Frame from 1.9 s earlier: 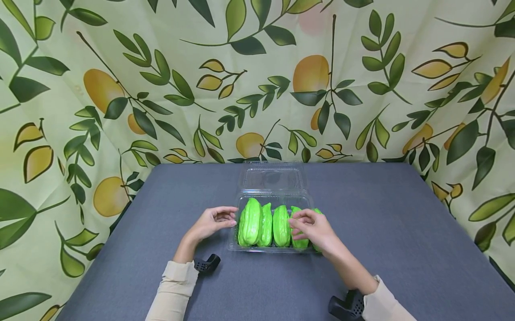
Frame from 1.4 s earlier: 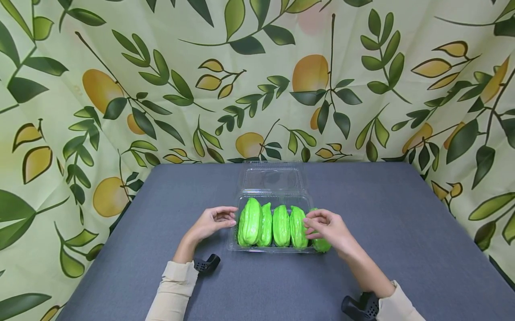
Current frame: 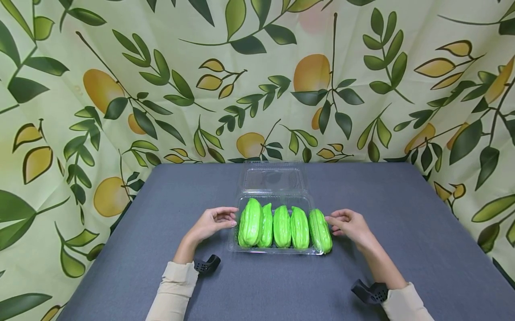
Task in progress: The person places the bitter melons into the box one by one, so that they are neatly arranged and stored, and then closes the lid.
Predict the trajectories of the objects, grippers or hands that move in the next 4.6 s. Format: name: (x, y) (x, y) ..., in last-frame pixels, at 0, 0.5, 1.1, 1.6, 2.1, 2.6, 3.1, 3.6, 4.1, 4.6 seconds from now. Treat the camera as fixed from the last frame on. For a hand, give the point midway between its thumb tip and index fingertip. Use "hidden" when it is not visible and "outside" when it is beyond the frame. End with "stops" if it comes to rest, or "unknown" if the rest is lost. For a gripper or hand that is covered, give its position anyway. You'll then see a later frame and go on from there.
green bitter melon: (319, 231) (320, 230) (320, 231) (320, 230) (324, 227) (328, 224) (330, 220) (331, 219) (328, 220) (324, 222)

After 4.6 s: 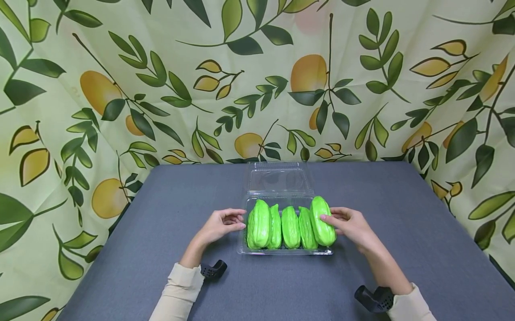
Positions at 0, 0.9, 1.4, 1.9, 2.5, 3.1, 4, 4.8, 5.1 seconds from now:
green bitter melon: (322, 221) (314, 225) (306, 224) stops
left hand: (246, 221) (252, 222) (251, 223) (251, 223) (251, 222) (246, 209) (243, 187) (251, 186) (251, 186)
right hand: (329, 215) (320, 217) (311, 218) (313, 216) (321, 208) (328, 200) (321, 185) stops

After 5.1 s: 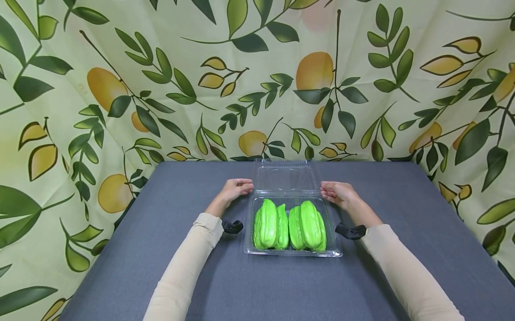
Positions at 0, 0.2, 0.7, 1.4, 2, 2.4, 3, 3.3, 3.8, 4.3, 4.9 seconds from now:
clear plastic clamshell box: (290, 213) (290, 212) (290, 211) (290, 206) (290, 203) (290, 203) (290, 203) (290, 204) (291, 205) (292, 210) (293, 211)
left hand: (254, 184) (254, 184) (255, 182) (254, 182) (253, 181) (253, 181) (253, 177) (252, 169) (251, 168) (250, 176) (250, 186)
right hand: (324, 185) (325, 185) (327, 184) (327, 184) (328, 183) (328, 184) (330, 185) (330, 186) (332, 185) (337, 182) (337, 185)

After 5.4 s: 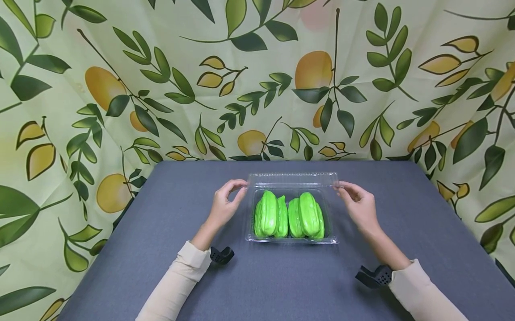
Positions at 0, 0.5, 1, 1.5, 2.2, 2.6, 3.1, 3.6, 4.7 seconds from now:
left hand: (248, 187) (246, 187) (246, 194) (250, 200) (253, 207) (254, 211) (255, 215) (254, 215) unknown
right hand: (341, 187) (347, 185) (347, 194) (346, 201) (341, 208) (340, 211) (340, 216) (338, 218) unknown

